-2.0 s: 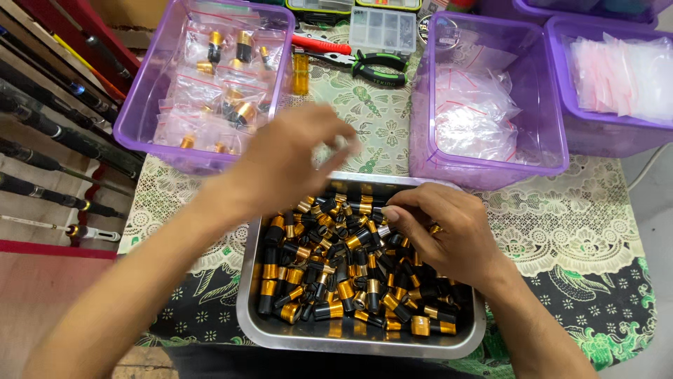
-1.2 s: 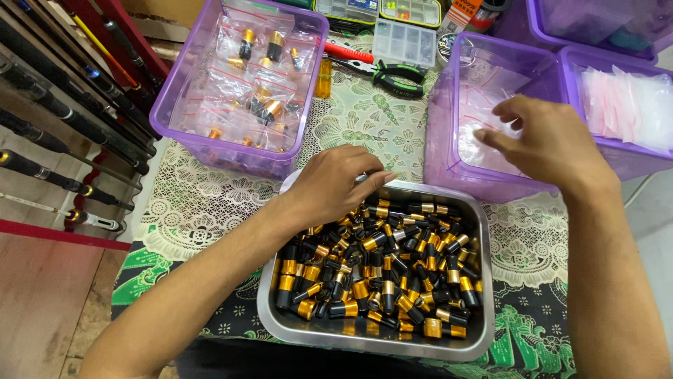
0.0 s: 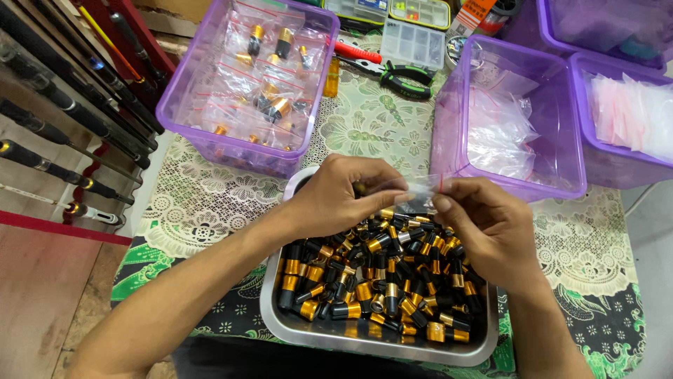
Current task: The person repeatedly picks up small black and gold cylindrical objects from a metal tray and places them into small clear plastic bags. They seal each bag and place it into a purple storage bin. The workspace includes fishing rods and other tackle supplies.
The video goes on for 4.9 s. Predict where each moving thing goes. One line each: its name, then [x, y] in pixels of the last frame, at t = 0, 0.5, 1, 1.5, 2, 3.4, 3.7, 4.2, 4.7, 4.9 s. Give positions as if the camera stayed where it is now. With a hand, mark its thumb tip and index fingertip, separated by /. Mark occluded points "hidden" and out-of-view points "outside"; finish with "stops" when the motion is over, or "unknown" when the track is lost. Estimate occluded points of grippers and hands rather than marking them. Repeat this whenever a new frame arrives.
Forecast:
small clear zip bag: [421, 194] [417, 210] [413, 206] [391, 200] [384, 185] [380, 182] [380, 181] [406, 204] [411, 222] [419, 223]
black and gold cylindrical cap: [365, 296] [365, 296] [365, 296] [365, 296] [365, 296] [364, 296] [390, 271] [470, 206] [440, 221] [436, 220]
left hand: [405, 199]/[406, 193] [407, 214]/[410, 213] [404, 203]/[410, 198] [411, 222]/[417, 179] [408, 199]/[409, 164] [404, 204]/[404, 160] [404, 205]/[404, 159] [412, 226]/[431, 192] [417, 243]/[439, 236] [412, 230]/[426, 241]
right hand: [439, 207]/[438, 192] [430, 206]/[432, 229] [446, 212]/[426, 204] [420, 238]/[405, 201] [438, 221]/[440, 194] [364, 316]/[360, 282] [393, 290]/[379, 256] [460, 227]/[492, 191] [440, 240]/[464, 214] [443, 238]/[442, 214]

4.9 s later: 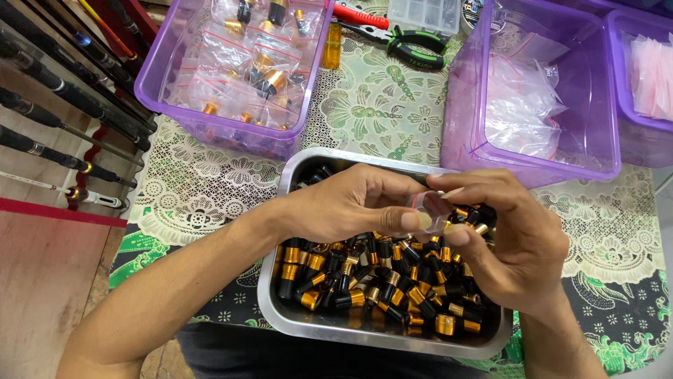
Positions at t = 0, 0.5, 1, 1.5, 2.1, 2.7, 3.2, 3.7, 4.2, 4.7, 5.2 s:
small clear zip bag: [427, 211] [417, 201] [422, 198] [424, 198] [427, 193] [417, 207] [418, 190] [420, 195] [401, 144] [252, 33] [252, 54]
black and gold cylindrical cap: [446, 207] [434, 207] [422, 207] [422, 203] [423, 201] [415, 214] [411, 199] [416, 199] [396, 155] [249, 46] [249, 60]
left hand: [418, 219]/[434, 229] [427, 235]/[443, 229] [426, 195]/[439, 189] [422, 188]/[430, 193] [422, 187]/[440, 179] [422, 195]/[427, 197] [415, 170]/[408, 178] [422, 184]/[416, 185] [374, 116]/[376, 111] outside unknown
right hand: [453, 228]/[453, 200] [441, 206]/[445, 205] [442, 200]/[447, 193] [447, 194]/[465, 180] [446, 194]/[453, 178] [427, 200]/[430, 201] [437, 192]/[446, 197] [438, 192]/[451, 202] [453, 195]/[440, 194] [440, 201]/[431, 197] [431, 207]/[429, 199]

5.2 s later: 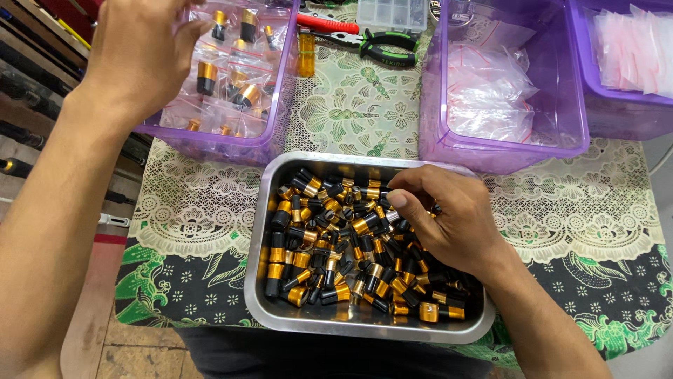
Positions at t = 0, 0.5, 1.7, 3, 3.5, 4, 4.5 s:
right hand: [391, 196]/[394, 189] [387, 199]/[391, 194] [380, 208]/[388, 199] [376, 208]/[387, 199] [376, 208]/[384, 199] stops

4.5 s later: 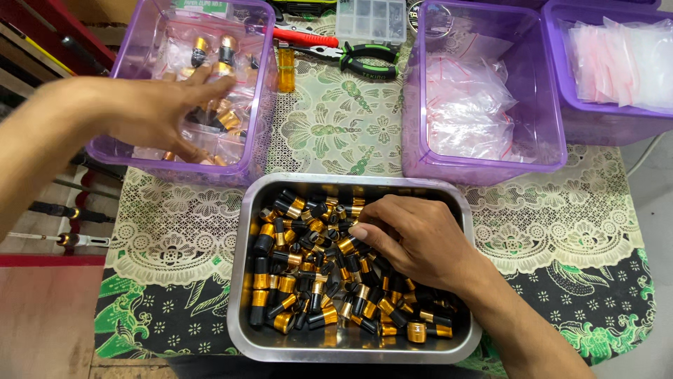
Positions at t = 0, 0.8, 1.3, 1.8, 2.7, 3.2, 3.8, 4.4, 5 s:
small clear zip bag: hidden hidden hidden hidden [350, 198] [357, 207] [366, 202] [371, 194] [371, 193]
left hand: [202, 164]/[237, 71] [279, 103]/[273, 12] [363, 191]/[368, 166] [365, 197]/[341, 190] [353, 182]/[379, 188] [368, 217]/[371, 205] [361, 194]/[366, 198] [357, 189]/[373, 193] [370, 204]/[373, 160]
right hand: [357, 229]/[364, 222] [360, 224]/[366, 218] [423, 169]/[427, 172] [476, 141]/[491, 119] [376, 199]/[385, 173] [376, 203]/[373, 195] [377, 207]/[393, 184] [382, 200]/[394, 186] [381, 207]/[385, 206]

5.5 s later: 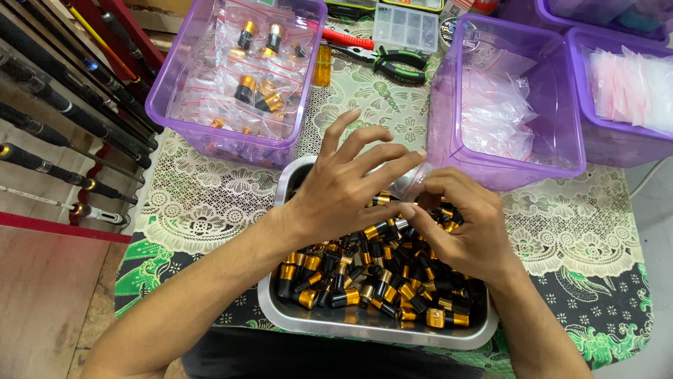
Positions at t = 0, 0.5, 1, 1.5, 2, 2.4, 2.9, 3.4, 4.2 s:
small clear zip bag: [408, 181] [405, 186] [393, 194] [386, 197] [390, 190] [390, 191] [390, 186] [392, 191] [387, 185]
left hand: [420, 206]/[420, 157] [418, 201]/[417, 162] [407, 194]/[413, 169] [407, 213]/[418, 175] [408, 213]/[421, 165] [409, 214]/[420, 167] [400, 201]/[407, 170] [398, 204]/[413, 168] [402, 195]/[410, 166]
right hand: [405, 205]/[414, 194] [399, 215]/[399, 190] [394, 219]/[403, 188] [399, 212]/[402, 200] [411, 203]/[407, 197] [412, 211]/[405, 200] [404, 203]/[401, 190] [398, 217]/[396, 199] [399, 223]/[399, 190]

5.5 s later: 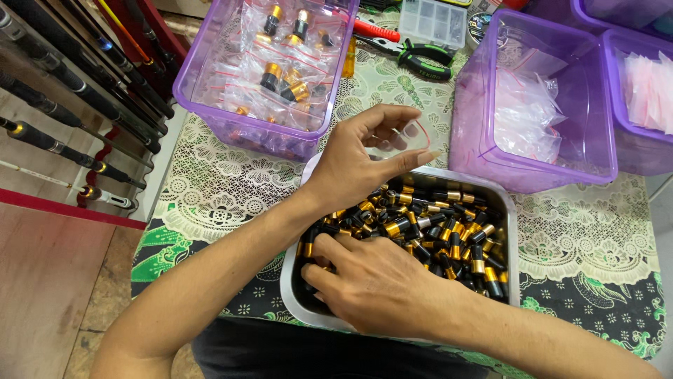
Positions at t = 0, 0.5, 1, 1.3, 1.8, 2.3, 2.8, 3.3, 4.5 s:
small clear zip bag: [402, 138] [406, 146] [412, 165] [414, 168] [419, 170] [429, 177] [428, 184] [434, 183] [433, 192]
black and gold cylindrical cap: hidden [351, 268] [470, 162] [451, 167] [432, 170] [414, 174] hidden hidden hidden
left hand: [427, 157]/[420, 115] [429, 169]/[425, 122] [434, 183]/[436, 136] [435, 190]/[439, 144] [436, 188]/[438, 147] [440, 215]/[448, 140] [435, 210]/[440, 194] [440, 181]/[440, 173] [439, 183]/[447, 183]
right hand: [317, 286]/[318, 274] [353, 274]/[348, 256] [470, 179]/[483, 155] [458, 182]/[463, 157] [452, 185]/[456, 168] [454, 189]/[449, 186] [467, 183]/[461, 180] [460, 183]/[470, 167] [443, 186]/[451, 192]

